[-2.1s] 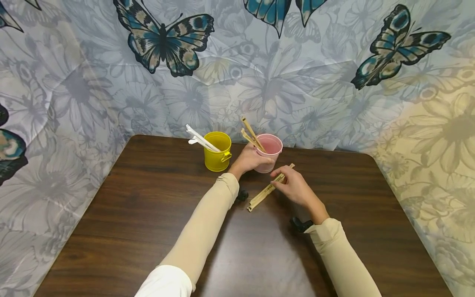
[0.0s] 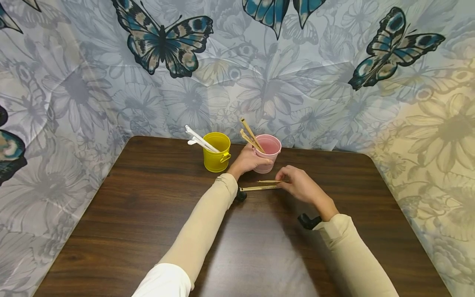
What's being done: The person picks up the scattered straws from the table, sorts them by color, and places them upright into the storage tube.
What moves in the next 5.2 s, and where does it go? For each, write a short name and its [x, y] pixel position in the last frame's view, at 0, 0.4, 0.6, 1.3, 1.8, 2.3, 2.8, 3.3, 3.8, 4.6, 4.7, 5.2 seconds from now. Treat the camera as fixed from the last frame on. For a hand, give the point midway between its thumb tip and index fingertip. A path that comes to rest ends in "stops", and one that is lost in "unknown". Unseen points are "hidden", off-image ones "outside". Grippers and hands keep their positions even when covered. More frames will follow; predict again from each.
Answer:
brown paper-wrapped straw: [282, 181] [279, 160] [277, 144] [270, 123] [265, 125] [255, 140] stops
brown paper-wrapped straw: [272, 187] [272, 187] [272, 187] [272, 187] [272, 187] [272, 187] [272, 187] [272, 187] [273, 187] [285, 195] [286, 193] [282, 173]
right hand: [284, 184] [285, 163] [282, 148] [273, 118] [269, 123] [269, 137] [275, 156] [270, 187] [269, 190] [281, 196] [282, 193] [282, 173]

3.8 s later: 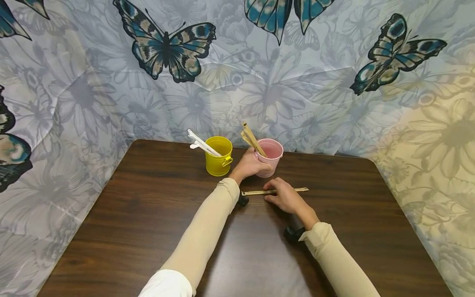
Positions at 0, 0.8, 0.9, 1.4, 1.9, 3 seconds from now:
brown paper-wrapped straw: [275, 191] [287, 200] [288, 197] [284, 177] [280, 144] [266, 139]
right hand: [271, 195] [283, 201] [284, 198] [284, 177] [283, 138] [269, 132]

